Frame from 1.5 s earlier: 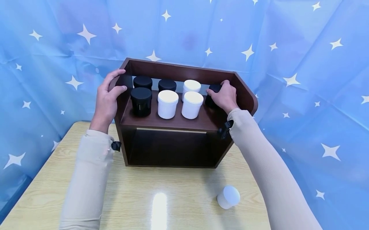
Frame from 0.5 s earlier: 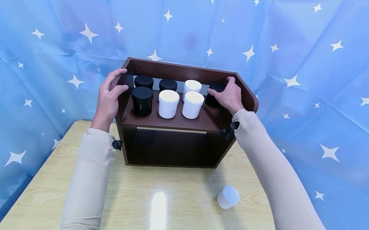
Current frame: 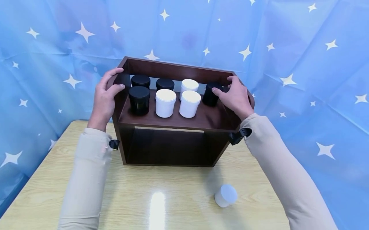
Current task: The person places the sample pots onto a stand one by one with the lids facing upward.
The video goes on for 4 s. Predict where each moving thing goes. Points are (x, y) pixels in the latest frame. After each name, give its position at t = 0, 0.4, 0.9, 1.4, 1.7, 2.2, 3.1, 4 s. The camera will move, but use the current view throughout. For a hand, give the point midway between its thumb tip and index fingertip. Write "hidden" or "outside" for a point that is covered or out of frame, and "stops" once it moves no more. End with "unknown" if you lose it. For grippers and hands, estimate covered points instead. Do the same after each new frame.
right hand: (226, 83) (226, 95) (228, 108) (229, 126) (225, 144) (230, 161) (225, 182) (226, 194)

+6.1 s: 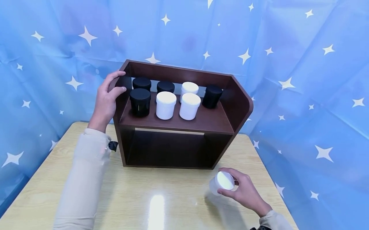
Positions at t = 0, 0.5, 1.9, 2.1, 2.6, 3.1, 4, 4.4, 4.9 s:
white sample pot with lid: (222, 183) (221, 179) (220, 171) (219, 169) (219, 166) (219, 161) (220, 148) (222, 140) (223, 130)
right hand: (222, 181) (222, 178) (220, 168) (220, 166) (220, 162) (221, 157) (223, 144) (225, 135) (224, 124)

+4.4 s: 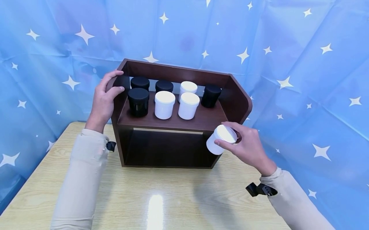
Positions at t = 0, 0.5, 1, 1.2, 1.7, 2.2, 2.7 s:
white sample pot with lid: (221, 139) (222, 130) (219, 119) (217, 116) (213, 110) stops
right hand: (224, 134) (223, 124) (221, 112) (220, 108) (217, 102) stops

